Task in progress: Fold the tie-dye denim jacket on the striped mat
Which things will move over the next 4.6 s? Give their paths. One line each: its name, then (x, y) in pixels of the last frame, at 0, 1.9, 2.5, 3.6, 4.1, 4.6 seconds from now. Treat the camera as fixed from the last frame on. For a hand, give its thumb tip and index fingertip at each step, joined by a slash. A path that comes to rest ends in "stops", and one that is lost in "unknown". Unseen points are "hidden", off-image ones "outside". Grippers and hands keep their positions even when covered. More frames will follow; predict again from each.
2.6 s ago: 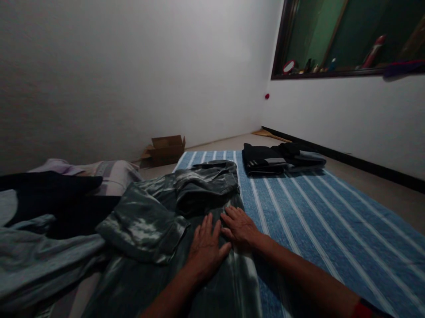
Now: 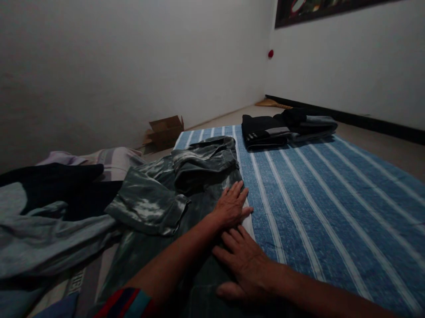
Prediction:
green tie-dye denim jacket: (186, 216) (184, 199) (189, 204) stops
left hand: (252, 209)/(248, 190) (245, 185)/(235, 176) (248, 186)/(235, 175) (243, 190)/(236, 182) (241, 191)/(243, 189) (246, 185)/(234, 176)
right hand: (215, 298)/(209, 252) (227, 162)/(225, 165) (225, 148)/(223, 148) (228, 141)/(232, 143) (229, 142)/(231, 143) (227, 138)/(230, 142)

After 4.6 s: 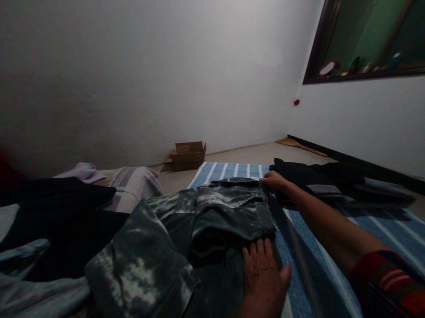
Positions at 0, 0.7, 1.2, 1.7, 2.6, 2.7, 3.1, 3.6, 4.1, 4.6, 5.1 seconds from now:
green tie-dye denim jacket: (197, 256) (197, 256) (196, 255) (197, 259) (199, 259) (199, 260) (201, 262) (201, 276) (200, 275) (201, 280) (200, 294)
left hand: (288, 263)/(267, 238) (291, 263)/(266, 238) (295, 267)/(272, 238) (297, 271)/(275, 239) (299, 273)/(278, 238) (298, 274)/(278, 239) (305, 278)/(283, 241) (304, 280)/(284, 244) (302, 283)/(288, 245) (287, 287)/(272, 253) (276, 303)/(259, 260)
right hand: (260, 181)/(262, 185) (261, 176)/(263, 179) (262, 189)/(260, 185) (262, 186)/(268, 180) (265, 198)/(271, 192) (266, 200)/(270, 192) (268, 200)/(273, 194) (269, 202)/(273, 199) (265, 209)/(270, 204) (269, 211)/(272, 201) (274, 216)/(272, 213)

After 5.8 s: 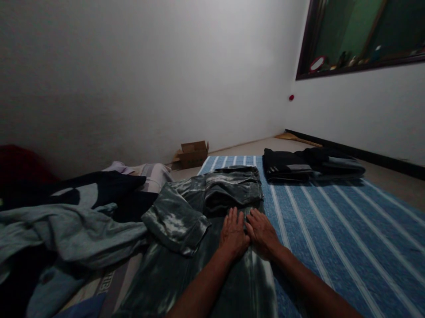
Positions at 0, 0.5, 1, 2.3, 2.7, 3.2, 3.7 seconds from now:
green tie-dye denim jacket: (209, 232) (209, 232) hidden (207, 212) stops
right hand: (248, 224)/(246, 217) (247, 225)/(244, 217) (242, 225)/(243, 215) (234, 241)/(240, 225) (237, 244)/(239, 225) (235, 243)/(239, 226) (233, 243)/(239, 227)

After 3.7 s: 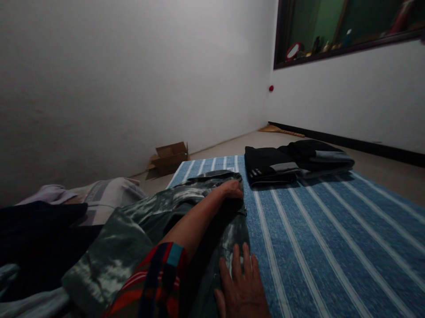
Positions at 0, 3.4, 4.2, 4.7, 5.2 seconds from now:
green tie-dye denim jacket: (171, 249) (176, 252) (176, 252) (178, 256) (172, 278)
left hand: (240, 198)/(238, 199) (255, 201)/(241, 182) (258, 203)/(248, 182) (252, 197)/(250, 193) (240, 266)/(243, 240)
right hand: (210, 293)/(219, 261) (235, 181)/(238, 178) (237, 181)/(237, 178) unknown

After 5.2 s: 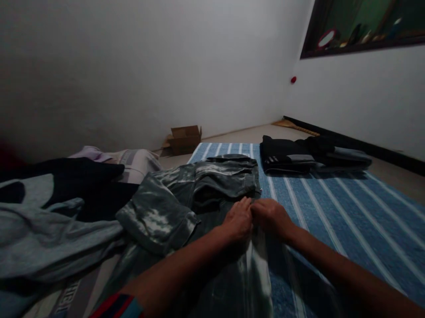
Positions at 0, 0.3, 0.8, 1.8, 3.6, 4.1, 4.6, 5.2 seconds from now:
green tie-dye denim jacket: (198, 225) (194, 236) (198, 240) (198, 240) (195, 229) (195, 225) stops
left hand: (251, 227)/(254, 210) (242, 245)/(240, 223) (216, 238)/(217, 222) (214, 263)/(221, 251) (225, 213)/(227, 190) (194, 153)/(195, 162) (130, 199)/(127, 194) (154, 195)/(150, 206)
right hand: (255, 211)/(253, 212) (253, 230)/(249, 234) (236, 233)/(240, 213) outside/(225, 285) (244, 182)/(247, 182) (208, 140)/(209, 139) (220, 183)/(220, 184) (212, 188)/(215, 182)

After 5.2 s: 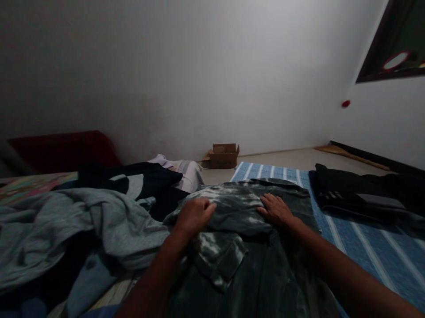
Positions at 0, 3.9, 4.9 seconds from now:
green tie-dye denim jacket: (242, 246) (249, 249) (248, 254)
left hand: (214, 205)/(210, 215) (238, 228)/(235, 231) (237, 235)/(235, 235)
right hand: (259, 208)/(261, 202) (272, 185)/(272, 188) (284, 233)/(289, 223)

